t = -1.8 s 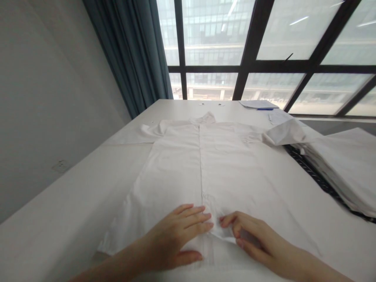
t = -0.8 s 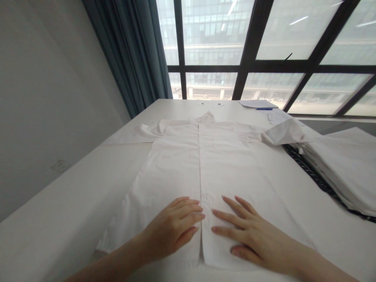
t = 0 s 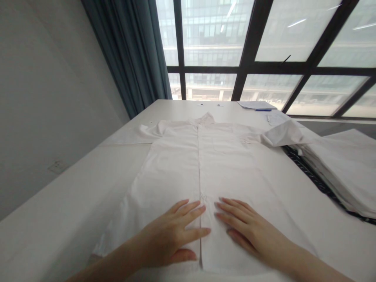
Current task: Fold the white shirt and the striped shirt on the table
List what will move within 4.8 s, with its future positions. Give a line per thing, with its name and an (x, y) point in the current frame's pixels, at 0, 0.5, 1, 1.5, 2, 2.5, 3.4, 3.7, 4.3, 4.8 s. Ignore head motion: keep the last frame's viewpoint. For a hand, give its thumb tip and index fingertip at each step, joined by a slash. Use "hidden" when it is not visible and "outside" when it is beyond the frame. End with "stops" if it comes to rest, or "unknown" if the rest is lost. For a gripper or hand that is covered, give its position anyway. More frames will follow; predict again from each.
left hand: (195, 258)/(211, 233) outside/(213, 253) outside/(213, 267) outside/(211, 265) (194, 263)/(207, 265) (196, 262)/(210, 255) (194, 251)/(211, 225) (187, 176)/(192, 165) (184, 145)/(181, 137) (187, 135)/(186, 133)
right hand: (231, 233)/(214, 218) (220, 211)/(207, 196) (212, 179)/(206, 167) (205, 155)/(203, 148) (205, 144)/(204, 139) (228, 140)/(228, 136) (233, 148)/(232, 142) (213, 179)/(206, 169) (208, 201)/(196, 185) unknown

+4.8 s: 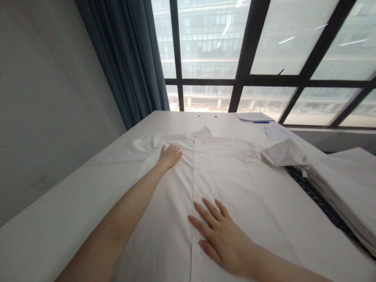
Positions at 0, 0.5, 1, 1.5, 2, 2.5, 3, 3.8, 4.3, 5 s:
left hand: (182, 152)/(181, 149) (192, 155)/(189, 147) (190, 155)/(183, 147) (189, 159)/(182, 150) (197, 158)/(195, 150) (193, 157)/(194, 151) (188, 151)/(186, 144) (187, 143)/(188, 139) (186, 138)/(187, 145) (195, 150)/(202, 148)

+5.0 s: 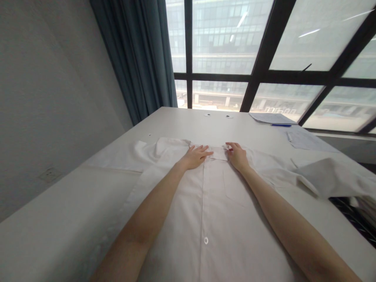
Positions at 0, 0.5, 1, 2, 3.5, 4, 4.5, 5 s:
left hand: (205, 156)/(213, 154) (203, 152)/(208, 150) (195, 150)/(191, 142) (195, 151)/(193, 141) (205, 156)/(213, 154) (207, 160)/(212, 154) (198, 157)/(197, 147) (187, 153)/(184, 144)
right hand: (228, 151)/(224, 144) (224, 153)/(219, 149) (226, 153)/(222, 146) (226, 152)/(221, 146) (221, 156)/(214, 148) (221, 156)/(216, 148) (221, 156)/(219, 148) (230, 157)/(231, 149)

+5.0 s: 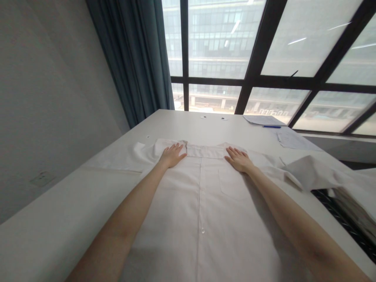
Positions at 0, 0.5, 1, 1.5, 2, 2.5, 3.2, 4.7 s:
white button-up shirt: (199, 209) (199, 209) (199, 209) (196, 214) (196, 217) (196, 215) (197, 222) (200, 214)
left hand: (185, 153)/(182, 145) (185, 172)/(188, 163) (163, 169)/(165, 159) (189, 197)/(192, 183) (184, 189)/(188, 179) (193, 208)/(200, 197) (186, 211)/(195, 174) (142, 278)/(157, 259)
right hand: (225, 156)/(226, 149) (222, 172)/(219, 163) (246, 178)/(243, 169) (321, 176)/(325, 170) (231, 216)/(224, 211) (242, 192)/(239, 179) (228, 229)/(212, 204) (251, 170)/(249, 164)

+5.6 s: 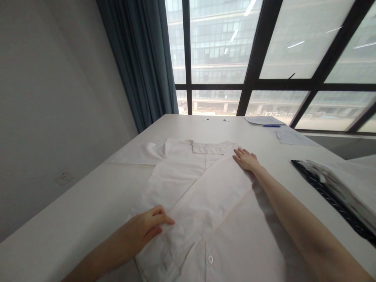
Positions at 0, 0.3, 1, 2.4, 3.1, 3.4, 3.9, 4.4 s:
left hand: (161, 228)/(173, 227) (160, 226)/(169, 219) (171, 255)/(175, 264) (166, 265)/(177, 271) (168, 224)/(160, 230) (162, 233)/(157, 229) outside (166, 273)/(193, 256)
right hand: (234, 156)/(234, 151) (245, 150)/(243, 146) (257, 173)/(247, 169) (257, 174)/(247, 173) (257, 175)/(247, 172) (259, 176)/(248, 173) (253, 184)/(239, 178) (254, 181)/(240, 177)

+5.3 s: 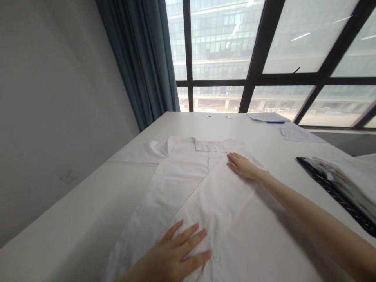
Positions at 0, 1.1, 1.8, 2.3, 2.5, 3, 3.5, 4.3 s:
left hand: (191, 278)/(212, 261) (192, 280)/(209, 246) (184, 263)/(204, 240) (184, 262)/(205, 242) (183, 265)/(204, 240) (184, 265)/(204, 239) (183, 268)/(204, 240) outside/(187, 261)
right hand: (228, 163)/(226, 157) (222, 162)/(221, 150) (226, 174)/(224, 162) (237, 162)/(236, 154) (213, 188)/(207, 175) (226, 167)/(227, 157) (235, 151)/(237, 145) (212, 264)/(208, 256)

